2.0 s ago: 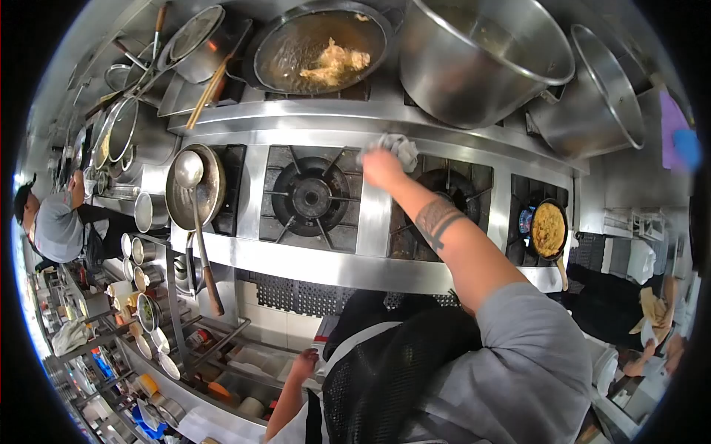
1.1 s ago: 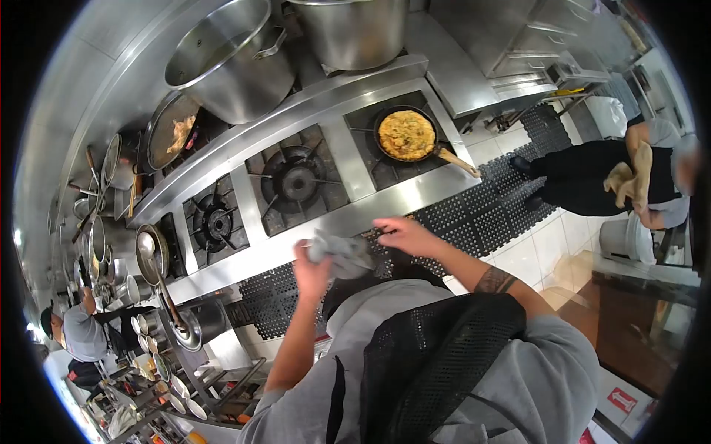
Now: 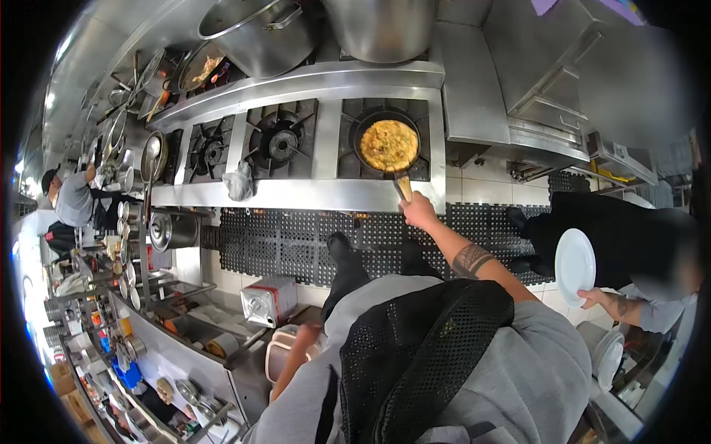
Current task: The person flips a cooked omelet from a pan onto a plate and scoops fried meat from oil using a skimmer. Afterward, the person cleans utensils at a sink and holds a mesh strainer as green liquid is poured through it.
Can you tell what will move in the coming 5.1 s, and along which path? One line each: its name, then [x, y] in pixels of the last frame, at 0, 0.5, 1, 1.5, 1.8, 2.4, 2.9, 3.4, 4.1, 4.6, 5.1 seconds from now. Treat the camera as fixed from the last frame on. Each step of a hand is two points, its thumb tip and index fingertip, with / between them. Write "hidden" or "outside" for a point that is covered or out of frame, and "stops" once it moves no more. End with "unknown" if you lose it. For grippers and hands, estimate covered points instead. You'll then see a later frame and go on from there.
black frying pan with wooden handle: [390, 148] [391, 147] [387, 146] [387, 146] [387, 146] [376, 153] [388, 134] [381, 140] [271, 51] [376, 137] [393, 134]
round golden omelet: [389, 145] [390, 144] [388, 143] [388, 143] [388, 143] [373, 153] [386, 131] [379, 138] [255, 37] [374, 134] [391, 131]
round white plate: [575, 266] [575, 266] [548, 292] [483, 255] [365, 252] [289, 288] [344, 290] [351, 309] [337, 321] [352, 336] [362, 327]
left hand: [320, 326]/[318, 327] [368, 281]/[363, 279] [540, 271]/[536, 267] [462, 232]/[461, 225] [341, 236]/[343, 230] [275, 304]/[275, 299] [327, 308]/[325, 303] [336, 326]/[334, 322] [325, 334]/[322, 328] [337, 352]/[333, 348] [345, 344]/[342, 340]
right hand: [401, 205]/[408, 205] [417, 218]/[421, 217] [476, 290]/[468, 297] [447, 285]/[443, 286] [431, 253]/[430, 255] [402, 186]/[408, 199] [411, 166]/[418, 178] [406, 179]/[414, 191] [324, 86]/[343, 102] [401, 177]/[408, 191] [408, 180]/[408, 190]

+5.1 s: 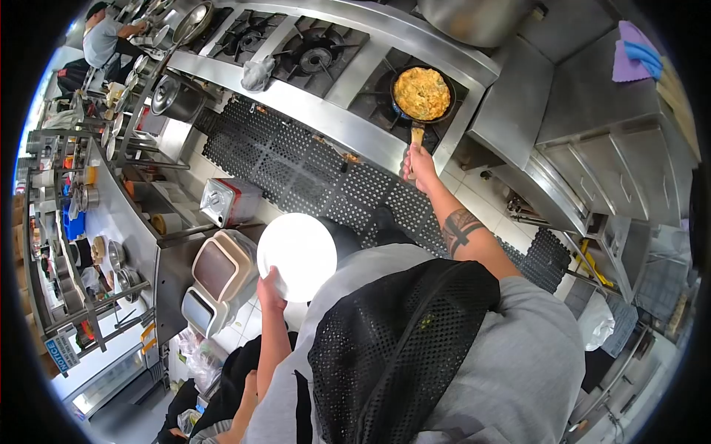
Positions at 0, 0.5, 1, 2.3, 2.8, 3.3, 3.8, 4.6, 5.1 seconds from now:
black frying pan with wooden handle: [422, 97] [409, 92] [412, 93] [413, 98] outside [442, 37] [413, 98] stops
round golden omelet: [422, 93] [408, 89] [410, 90] [412, 95] outside [442, 34] [413, 95] stops
round white plate: [297, 256] [298, 258] [298, 258] [316, 286] [326, 295] [344, 313] [352, 296] [368, 294] [308, 306]
left hand: [273, 267]/[273, 262] [275, 267]/[274, 263] [274, 268]/[275, 264] [296, 303]/[296, 299] [309, 312]/[307, 304] [328, 330]/[325, 323] [335, 313]/[333, 309] [352, 315]/[349, 310] [292, 323]/[293, 319]
right hand: [413, 144]/[408, 153] [409, 139]/[406, 151] [399, 203]/[408, 214] [413, 141]/[406, 151] [530, 46]/[533, 55] [497, 126]/[498, 150] [430, 147]/[430, 160] [421, 183]/[428, 195] [330, 170]/[340, 176]

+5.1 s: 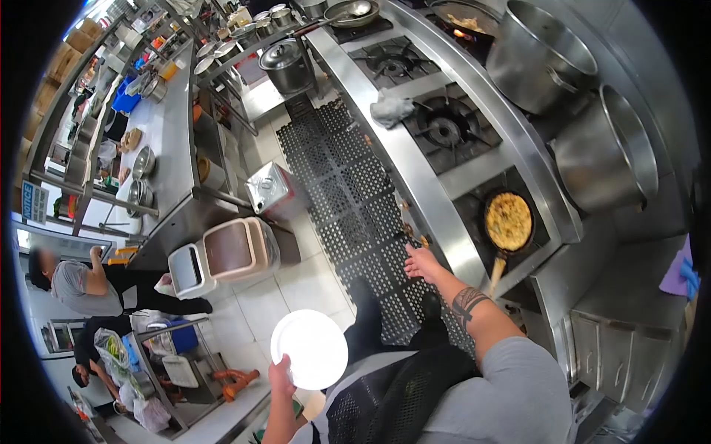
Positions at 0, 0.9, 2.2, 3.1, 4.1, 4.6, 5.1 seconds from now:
black frying pan with wooden handle: [508, 223] [508, 223] [508, 223] [509, 226] [498, 235] [460, 299] [467, 34]
round golden omelet: [509, 221] [509, 221] [509, 221] [510, 223] [499, 232] [459, 296] outside
round white plate: [309, 349] [279, 325] [365, 356] [355, 371] [352, 388] [331, 411] [318, 419]
left hand: [286, 355]/[286, 350] [254, 326]/[257, 326] [345, 370]/[343, 361] [335, 387]/[331, 379] [331, 403]/[328, 393] [312, 424]/[311, 415] [302, 430]/[300, 422]
right hand: [405, 244]/[407, 254] [400, 193]/[397, 207] [505, 302]/[502, 303] [492, 298]/[489, 301] [507, 288]/[501, 303] [459, 357]/[455, 367] outside/[557, 441]

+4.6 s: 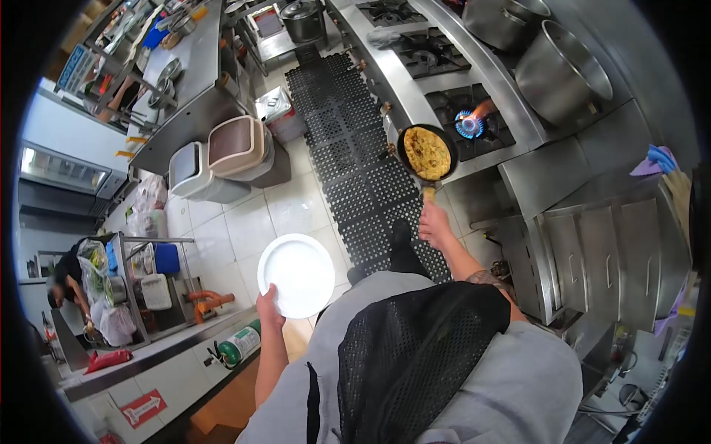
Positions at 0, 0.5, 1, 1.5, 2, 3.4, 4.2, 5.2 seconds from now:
black frying pan with wooden handle: [428, 154] outside [370, 90] [475, 117] stops
round golden omelet: [427, 152] outside [370, 86] [476, 115] stops
round white plate: [297, 275] [282, 296] [286, 285] [307, 248] [323, 238] [324, 246] [317, 266] [304, 275]
left hand: [274, 285]/[275, 280] [262, 307]/[263, 301] [264, 295]/[267, 291] [284, 249]/[283, 249] [301, 236]/[300, 237] [301, 245]/[296, 246] [292, 271]/[292, 267] [282, 283]/[284, 278]
right hand: [427, 199]/[425, 212] outside/[472, 33] [400, 137]/[407, 156] [468, 147]/[462, 158] [462, 178]/[457, 194] [468, 169]/[459, 181] [463, 213]/[459, 227] [457, 217]/[454, 231]

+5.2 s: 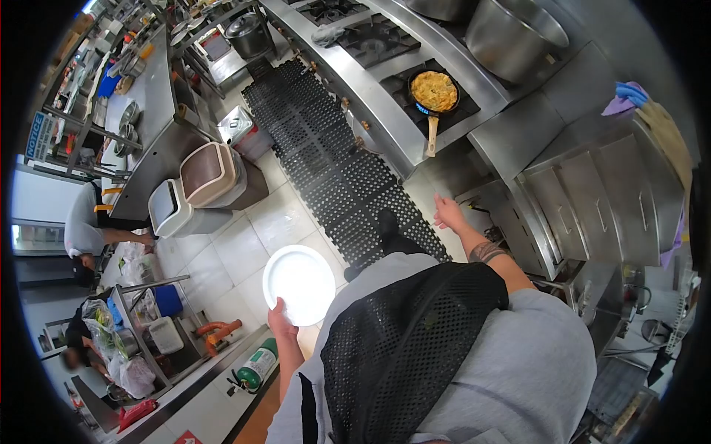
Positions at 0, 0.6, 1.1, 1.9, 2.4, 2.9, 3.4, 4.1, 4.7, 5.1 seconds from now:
black frying pan with wooden handle: [433, 93] [433, 93] [433, 93] [433, 93] [433, 93] [434, 93] [451, 19] [429, 42] [439, 90] [440, 88]
round golden omelet: [433, 91] [433, 91] [433, 91] [433, 91] [433, 91] [434, 91] [451, 15] [429, 41] [440, 87] [440, 87]
round white plate: [299, 285] [299, 260] [301, 258] [307, 265] [305, 265] [305, 264] [311, 250] [304, 264] [307, 263] [315, 236]
left hand: [280, 298]/[280, 293] [276, 268]/[276, 268] [278, 264]/[275, 264] [285, 272]/[282, 272] [282, 272]/[280, 272] [282, 270]/[280, 270] [288, 260]/[287, 256] [281, 274]/[281, 271] [286, 266]/[282, 268] [291, 242]/[291, 242]
right hand: [435, 195]/[437, 209] [443, 140]/[435, 154] [442, 141]/[433, 152] [442, 140]/[432, 152] [444, 144]/[434, 157] [434, 131]/[425, 142] [472, 54]/[471, 70] [453, 81]/[451, 97] [442, 133]/[438, 145] [447, 165]/[447, 176]

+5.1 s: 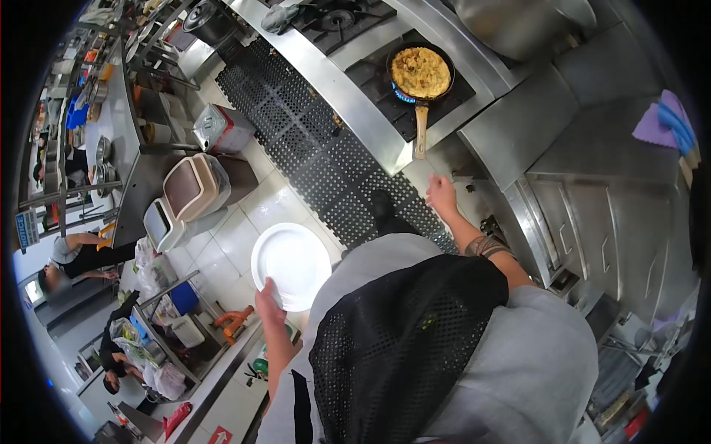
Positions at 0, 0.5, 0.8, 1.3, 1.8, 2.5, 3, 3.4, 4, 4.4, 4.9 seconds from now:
round white plate: [291, 266] [293, 256] [289, 246] [291, 232] [286, 224] [286, 228] [289, 233] [289, 234] [285, 234] [285, 235] [279, 252]
left hand: [268, 279]/[270, 274] [269, 268]/[269, 264] [264, 259]/[265, 255] [265, 241]/[266, 237] [259, 233]/[259, 228] [259, 238]/[260, 234] [262, 244]/[263, 240] [262, 246]/[263, 242] [259, 245]/[261, 240] [258, 248]/[259, 244] [242, 274]/[258, 266]
right hand: [431, 174]/[431, 184] [407, 140]/[411, 150] [402, 167]/[410, 179] [446, 217]/[451, 232] [429, 189]/[431, 204] [433, 190]/[436, 205] [440, 192]/[442, 207] [431, 182]/[434, 199] [431, 181]/[433, 197] [417, 142]/[416, 152] [402, 117]/[393, 122]

